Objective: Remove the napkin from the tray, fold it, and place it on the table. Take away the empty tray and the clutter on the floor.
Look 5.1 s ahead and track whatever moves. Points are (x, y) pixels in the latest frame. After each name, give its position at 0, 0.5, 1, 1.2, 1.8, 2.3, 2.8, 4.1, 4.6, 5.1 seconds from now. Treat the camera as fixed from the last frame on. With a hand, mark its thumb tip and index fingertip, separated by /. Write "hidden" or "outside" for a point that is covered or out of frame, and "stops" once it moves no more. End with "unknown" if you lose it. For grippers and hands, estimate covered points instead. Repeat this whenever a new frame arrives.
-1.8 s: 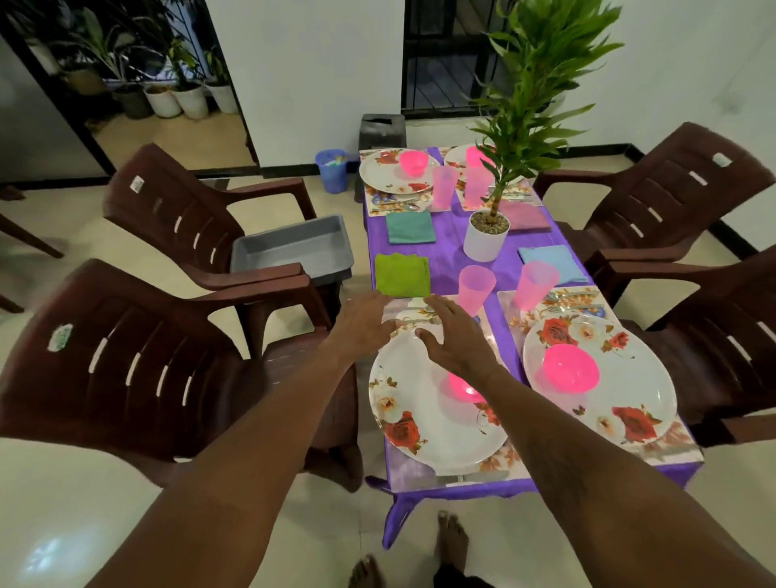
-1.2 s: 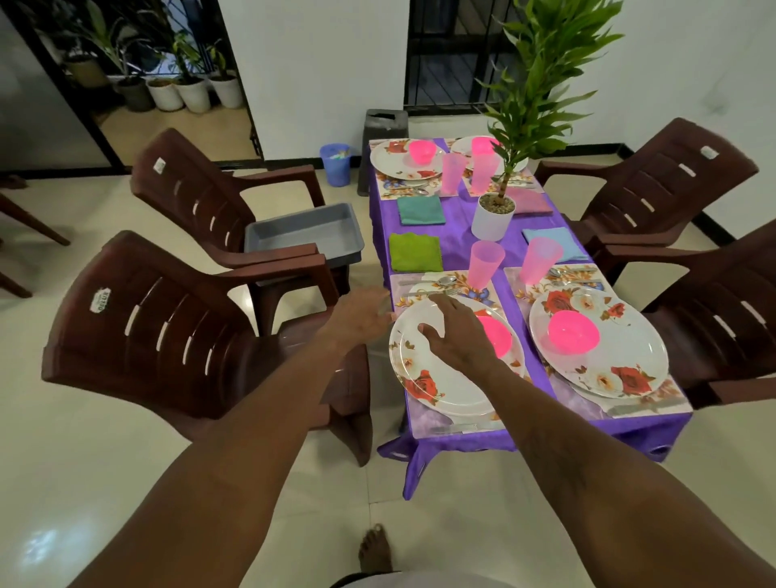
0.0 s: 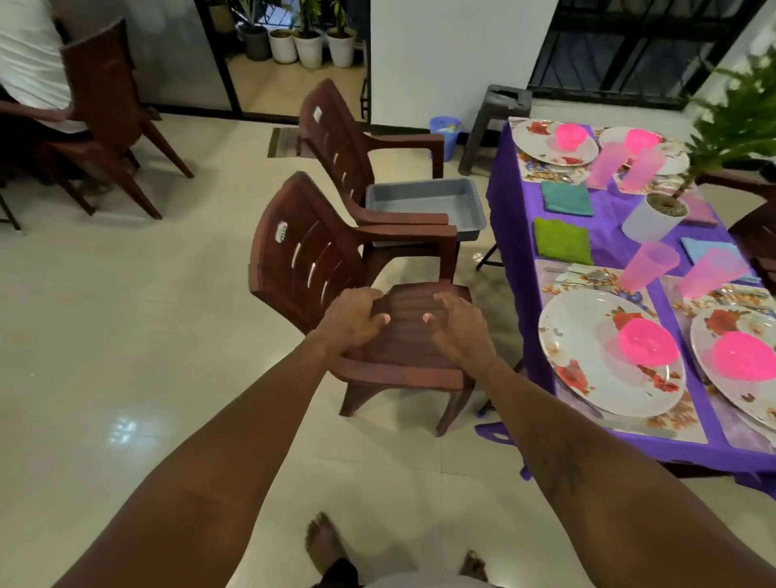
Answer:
gray plastic tray: (426, 206) (426, 206) (426, 206) (426, 206) (426, 206) (426, 206) (426, 206) (419, 199) (419, 213) (422, 179)
left hand: (382, 316)/(376, 298) (275, 246)/(271, 235) (264, 183)/(261, 171) (263, 169)/(262, 159) (259, 107)/(263, 102) (307, 77)/(313, 76) (374, 68)/(380, 69) (412, 178)/(413, 181) (407, 185)/(413, 187) (416, 150)/(423, 155)
right hand: (424, 314)/(434, 294) (323, 241)/(334, 232) (308, 180)/(316, 178) (301, 165)/(311, 164) (300, 92)/(305, 102) (343, 82)/(346, 89) (389, 76)/(390, 83) (398, 198)/(399, 209) (396, 223)/(399, 235) (396, 192)/(400, 200)

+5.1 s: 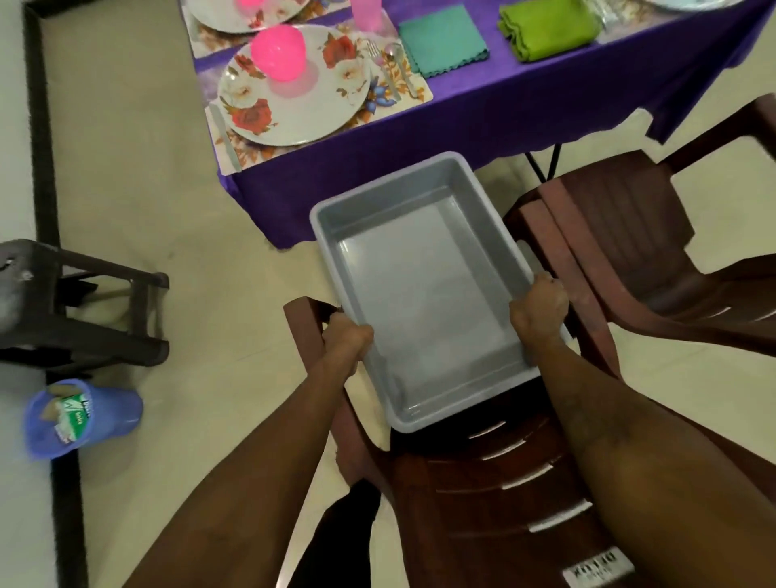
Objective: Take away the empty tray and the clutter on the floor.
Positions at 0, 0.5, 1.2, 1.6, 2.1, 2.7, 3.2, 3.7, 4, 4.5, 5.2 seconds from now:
gray plastic tray: (434, 291) (343, 291) (65, 357) outside outside outside outside outside stops
left hand: (366, 334)/(354, 325) (227, 354)/(227, 343) outside outside outside outside outside outside outside (76, 198)/(67, 190) (260, 227)/(254, 228)
right hand: (520, 305)/(538, 288) (442, 274)/(450, 276) (114, 330)/(131, 329) (16, 288)/(36, 289) outside outside outside/(8, 272) outside outside/(5, 221) (117, 194)/(141, 193) (265, 225)/(288, 220)

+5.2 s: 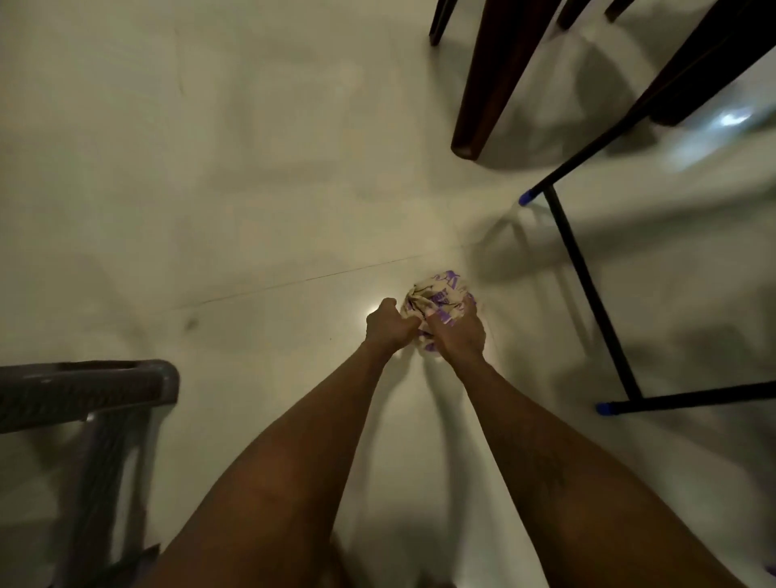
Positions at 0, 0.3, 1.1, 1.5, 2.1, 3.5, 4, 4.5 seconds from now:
crumpled brown paper with purple print: (436, 303) (439, 317) outside outside outside outside outside outside
left hand: (420, 316)/(393, 305) (429, 326)/(420, 322) unknown
right hand: (427, 309)/(466, 299) (423, 325)/(432, 322) unknown

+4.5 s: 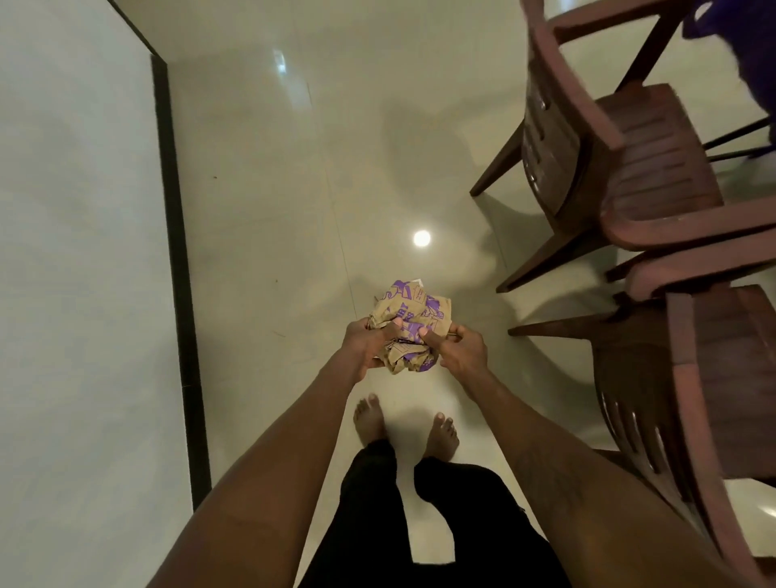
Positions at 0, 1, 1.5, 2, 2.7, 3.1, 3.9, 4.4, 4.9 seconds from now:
crumpled brown paper with purple print: (410, 326) (406, 307) (414, 303) (440, 315) (521, 482) outside outside outside outside
torn brown and white cardboard packaging: (418, 286) (414, 300) (427, 294) (459, 301) (550, 466) outside outside outside outside
left hand: (403, 322)/(394, 321) (404, 310)/(394, 309) (409, 308)/(405, 302) (436, 312)/(429, 302) (516, 490)/(517, 467) outside outside outside outside
right hand: (422, 332)/(434, 330) (413, 311)/(431, 305) (423, 308)/(431, 309) (446, 333)/(462, 326) (531, 518)/(548, 518) outside outside outside outside

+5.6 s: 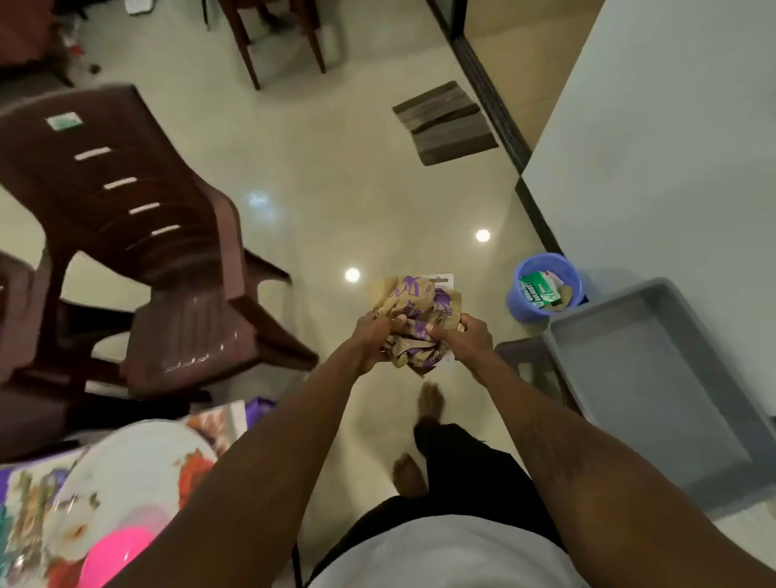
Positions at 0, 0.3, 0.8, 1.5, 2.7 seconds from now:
crumpled brown paper with purple print: (417, 321) (436, 255) (503, 235) (537, 268) (551, 279)
torn brown and white cardboard packaging: (434, 301) (457, 236) (532, 226) (558, 262) hidden
left hand: (404, 320)/(405, 315) (426, 249)/(424, 248) (499, 218)/(496, 219) (532, 259)/(530, 257) (506, 287)/(526, 286)
right hand: (428, 324)/(439, 323) (444, 254)/(454, 260) (501, 226)/(510, 247) (538, 267)/(547, 282) (534, 289)/(540, 293)

